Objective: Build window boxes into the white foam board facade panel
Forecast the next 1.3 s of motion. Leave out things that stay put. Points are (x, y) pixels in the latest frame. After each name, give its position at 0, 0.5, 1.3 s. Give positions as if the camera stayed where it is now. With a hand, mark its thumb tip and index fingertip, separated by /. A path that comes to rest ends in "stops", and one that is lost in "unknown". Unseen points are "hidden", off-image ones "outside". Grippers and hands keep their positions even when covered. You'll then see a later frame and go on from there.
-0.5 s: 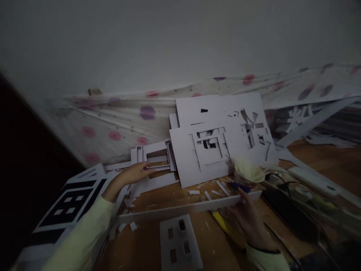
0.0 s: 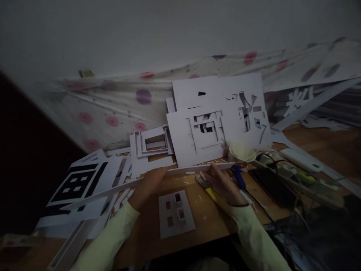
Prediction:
long white foam board strip: (144, 181) (139, 182) (132, 183)
yellow utility knife: (211, 193) (211, 198) (232, 198)
right hand: (210, 167)/(210, 168) (218, 207)/(215, 201) (230, 207)/(228, 201)

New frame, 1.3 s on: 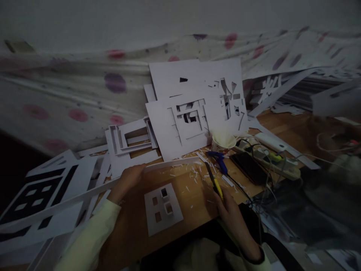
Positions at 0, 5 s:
yellow utility knife: (216, 184) (199, 184)
right hand: (215, 193)/(213, 186) (199, 194)/(194, 178)

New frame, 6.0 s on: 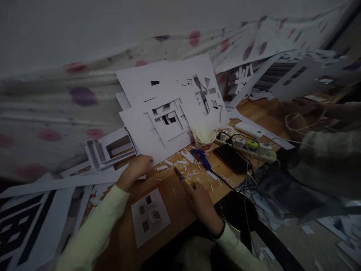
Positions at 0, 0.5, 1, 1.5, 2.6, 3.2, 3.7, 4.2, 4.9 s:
yellow utility knife: (185, 181) (186, 186) (221, 193) (205, 228) (198, 226) (197, 216) (197, 212) (195, 225) (184, 201)
small white foam piece: hidden (190, 156) (167, 157) (182, 225) (185, 221) (186, 219) (184, 220) (183, 221) (181, 222)
right hand: (190, 193)/(183, 181) (193, 196)/(185, 187) (219, 199)/(210, 190) (204, 237)/(196, 229) (190, 235)/(192, 224) (191, 223)/(188, 215) (195, 215)/(192, 214) (190, 238)/(191, 226) (183, 206)/(187, 207)

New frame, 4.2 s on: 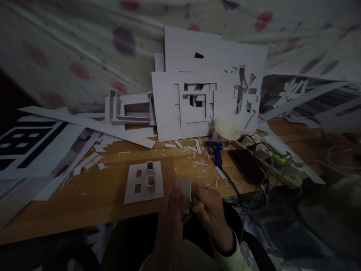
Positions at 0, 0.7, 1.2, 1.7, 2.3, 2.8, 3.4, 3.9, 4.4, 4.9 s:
yellow utility knife: (199, 203) (190, 178) (187, 204) (198, 177) (188, 203) (202, 181) (211, 181) (203, 190) (187, 195) (187, 193)
small white foam piece: (184, 195) (183, 195) (176, 188) (184, 199) (178, 189) (181, 189) (184, 189) (179, 178) (152, 188) (133, 170)
left hand: (177, 184)/(182, 185) (180, 185)/(186, 198) (170, 178)/(175, 183) (172, 183)/(177, 188) (173, 181)/(177, 187) unknown
right hand: (195, 211)/(189, 205) (192, 180)/(189, 186) (184, 218)/(179, 205) (197, 186)/(193, 192) (185, 216)/(180, 203) (203, 186)/(195, 190) (209, 177)/(200, 187) (183, 187)/(188, 189) (174, 196)/(172, 196) (181, 179)/(177, 184)

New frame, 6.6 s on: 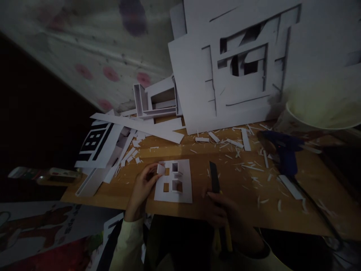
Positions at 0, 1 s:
yellow utility knife: (219, 209) (220, 175)
right hand: (209, 194)/(204, 199) (240, 165)/(250, 160)

